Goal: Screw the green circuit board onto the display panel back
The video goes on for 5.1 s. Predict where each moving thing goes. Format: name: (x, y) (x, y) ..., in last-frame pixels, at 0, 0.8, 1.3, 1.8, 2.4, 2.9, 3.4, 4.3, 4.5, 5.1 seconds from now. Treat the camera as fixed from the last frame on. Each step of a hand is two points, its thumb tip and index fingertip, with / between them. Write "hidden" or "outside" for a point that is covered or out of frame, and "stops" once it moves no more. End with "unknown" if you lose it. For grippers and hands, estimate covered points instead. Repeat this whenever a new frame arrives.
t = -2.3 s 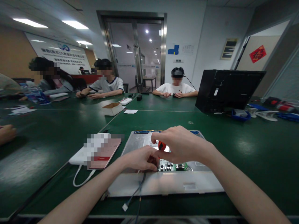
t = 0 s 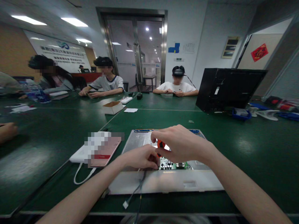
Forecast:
orange and black screwdriver: (161, 145) (161, 144) (162, 144) (161, 144) (163, 142) (171, 120) (192, 129) (192, 125) (190, 127) (188, 131)
left hand: (156, 171)/(157, 169) (155, 170)/(157, 169) (156, 170)/(157, 169) (156, 170)/(157, 169) (156, 171)/(156, 170) (151, 144)/(151, 146) (158, 142)/(156, 143) (184, 152)/(184, 152) stops
right hand: (158, 150)/(154, 145) (156, 147)/(156, 145) (155, 149)/(156, 143) (155, 148)/(155, 144) (156, 147)/(155, 140) (175, 121)/(178, 119) (195, 130)/(192, 130) (195, 129)/(193, 129) (194, 130)/(192, 129) (191, 133)/(189, 132)

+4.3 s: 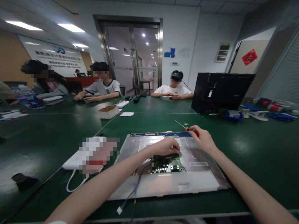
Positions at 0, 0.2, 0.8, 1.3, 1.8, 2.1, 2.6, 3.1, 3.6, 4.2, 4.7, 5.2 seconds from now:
orange and black screwdriver: (186, 128) (185, 130) (183, 134) (186, 128) (187, 134) (185, 136) (183, 136) stops
right hand: (190, 131)/(188, 131) (188, 132)/(187, 132) (186, 136)/(184, 135) (186, 127)/(191, 124) (187, 128)/(190, 117) (183, 132)/(184, 119) (182, 133)/(181, 120) (179, 135)/(181, 122) stops

